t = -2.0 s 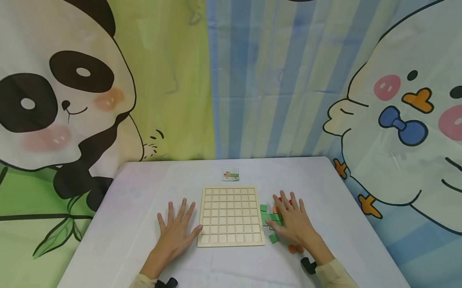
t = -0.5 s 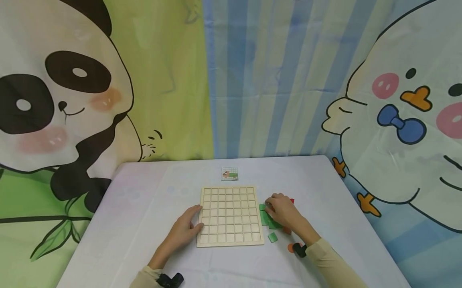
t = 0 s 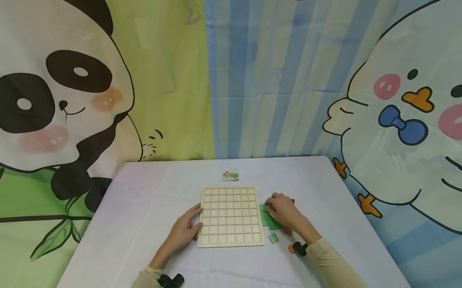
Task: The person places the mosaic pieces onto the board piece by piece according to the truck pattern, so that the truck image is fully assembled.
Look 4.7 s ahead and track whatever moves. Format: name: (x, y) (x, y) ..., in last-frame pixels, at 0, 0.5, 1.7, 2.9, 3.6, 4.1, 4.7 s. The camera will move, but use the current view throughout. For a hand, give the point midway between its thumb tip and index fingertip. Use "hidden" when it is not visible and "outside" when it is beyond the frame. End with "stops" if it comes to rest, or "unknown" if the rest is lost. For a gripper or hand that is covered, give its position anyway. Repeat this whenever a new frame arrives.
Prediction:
green square tile: (263, 207) (263, 206) (265, 204) (256, 210) stops
right hand: (264, 209) (264, 207) (265, 207) (256, 212) stops

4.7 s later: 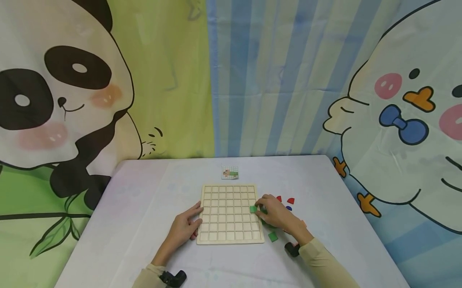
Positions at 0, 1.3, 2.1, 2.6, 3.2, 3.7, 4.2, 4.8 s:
green square tile: (271, 215) (271, 215) (272, 216) (271, 215) (267, 213) (261, 212) (256, 213) (254, 212)
right hand: (254, 212) (270, 215) (271, 218) (271, 219) (269, 216) (261, 216) (256, 216) (254, 216)

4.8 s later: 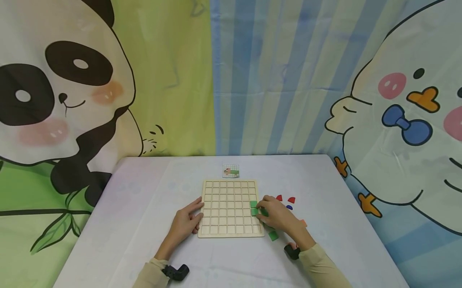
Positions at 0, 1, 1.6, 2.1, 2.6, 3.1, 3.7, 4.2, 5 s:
green square tile: (273, 224) (273, 224) (273, 224) (273, 224) (273, 224) (273, 224) (273, 222) (269, 218) (255, 211)
right hand: (255, 215) (262, 214) (270, 220) (274, 228) (273, 229) (273, 229) (273, 226) (269, 222) (254, 216)

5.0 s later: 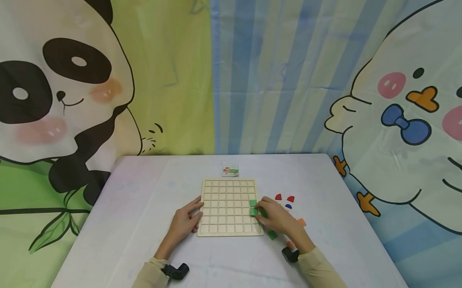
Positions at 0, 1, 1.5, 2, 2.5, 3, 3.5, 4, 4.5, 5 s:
right hand: (253, 215) (246, 213) (245, 213) (245, 214) (249, 215) (259, 223) (270, 233) (272, 237) stops

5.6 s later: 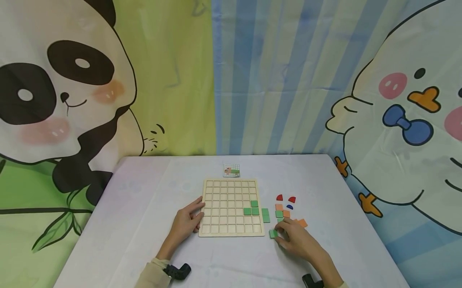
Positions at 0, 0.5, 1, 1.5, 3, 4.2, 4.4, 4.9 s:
green square tile: (274, 234) (271, 227) (264, 221) (259, 214) (247, 204) stops
right hand: (273, 238) (271, 231) (265, 224) (259, 217) (247, 207) (246, 206) (246, 205) (255, 207)

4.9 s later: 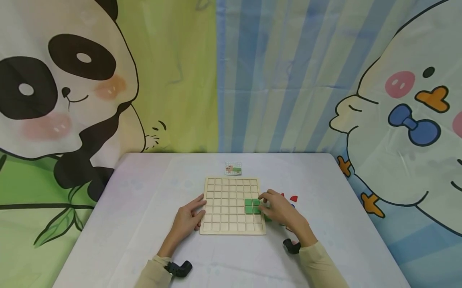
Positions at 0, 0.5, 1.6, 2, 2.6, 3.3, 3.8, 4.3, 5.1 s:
green square tile: hidden hidden (268, 220) (269, 220) (269, 220) (264, 215) (256, 211) (246, 210) (241, 210)
right hand: (256, 206) (265, 214) (269, 225) (270, 224) (270, 224) (265, 218) (256, 215) (247, 213) (241, 212)

